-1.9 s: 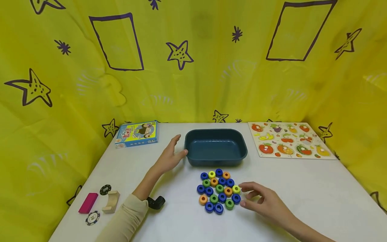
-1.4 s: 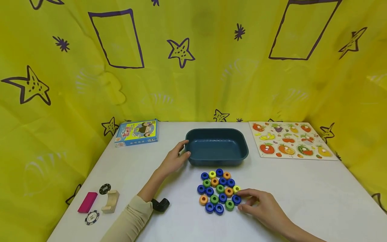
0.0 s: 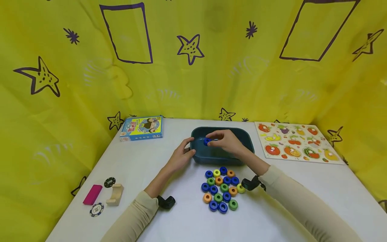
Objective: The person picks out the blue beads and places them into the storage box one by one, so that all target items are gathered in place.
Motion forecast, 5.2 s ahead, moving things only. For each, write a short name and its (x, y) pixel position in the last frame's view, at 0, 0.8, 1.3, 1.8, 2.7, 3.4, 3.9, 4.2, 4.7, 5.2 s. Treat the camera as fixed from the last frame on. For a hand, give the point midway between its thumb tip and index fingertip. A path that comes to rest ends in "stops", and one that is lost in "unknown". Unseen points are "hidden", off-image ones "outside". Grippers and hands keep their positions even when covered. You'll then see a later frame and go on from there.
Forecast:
blue bead: (207, 141) (203, 152) stops
blue bead: (235, 182) (235, 182) (235, 182) (235, 180) (234, 166) (209, 152) stops
right hand: (210, 142) (209, 145) (240, 174) (238, 181) (236, 167) (211, 152) (216, 148) (231, 172) (232, 196) (230, 199)

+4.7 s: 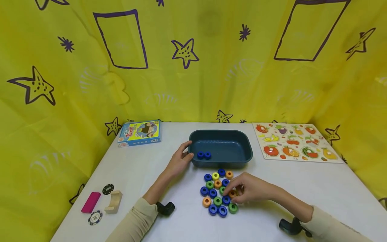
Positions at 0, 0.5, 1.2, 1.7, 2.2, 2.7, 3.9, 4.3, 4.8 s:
blue bead: (226, 200) (226, 201) (224, 171) (216, 150) (216, 154) stops
blue bead: (223, 211) (223, 211) (223, 211) (223, 211) (223, 211) (223, 211) (223, 211) (223, 193) (206, 142)
right hand: (231, 199) (228, 202) (227, 171) (218, 150) (217, 155) (220, 152) (224, 214) (225, 193) (209, 142)

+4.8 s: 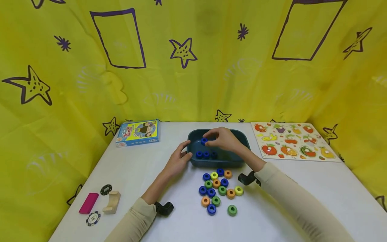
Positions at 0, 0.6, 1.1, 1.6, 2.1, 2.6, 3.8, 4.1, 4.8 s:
blue bead: (204, 141) (198, 146) stops
blue bead: (224, 183) (224, 183) (224, 183) (224, 183) (225, 183) (226, 179) (205, 145) stops
right hand: (208, 142) (200, 147) (209, 143) (230, 179) (227, 183) (229, 180) (207, 146) (208, 143) (224, 174)

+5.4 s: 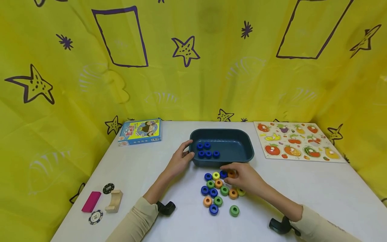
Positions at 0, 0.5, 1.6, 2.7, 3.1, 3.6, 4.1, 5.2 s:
blue bead: (224, 175) (224, 177) (218, 140) (215, 144) stops
blue bead: (208, 177) (208, 177) (208, 177) (208, 177) (208, 177) (208, 177) (209, 176) (213, 146)
right hand: (225, 176) (225, 178) (220, 141) (217, 172) (212, 177) (211, 177) (210, 177) (215, 146)

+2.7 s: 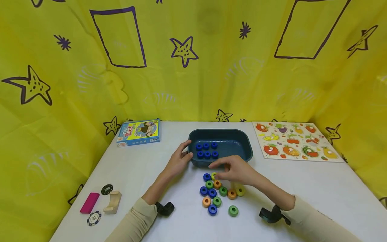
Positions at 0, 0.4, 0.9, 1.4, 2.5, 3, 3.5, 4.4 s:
blue bead: (207, 177) (207, 177) (207, 177) (207, 176) (212, 146) stops
right hand: (215, 173) (210, 177) (210, 177) (209, 177) (213, 146) (214, 147) (211, 156) (204, 193)

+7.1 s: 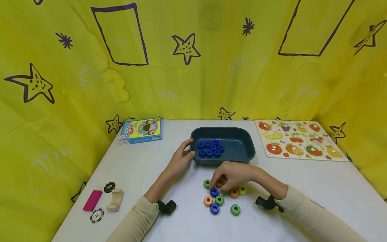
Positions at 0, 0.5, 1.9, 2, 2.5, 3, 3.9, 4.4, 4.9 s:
blue bead: (215, 192) (215, 192) hidden hidden hidden (233, 154) (226, 155) stops
blue bead: (215, 209) (215, 209) (215, 209) (215, 209) (215, 209) (215, 209) (215, 209) (215, 209) (217, 195)
right hand: (218, 191) (216, 191) (235, 157) (237, 156) (245, 159) (235, 153) (227, 157) (219, 210) (219, 194)

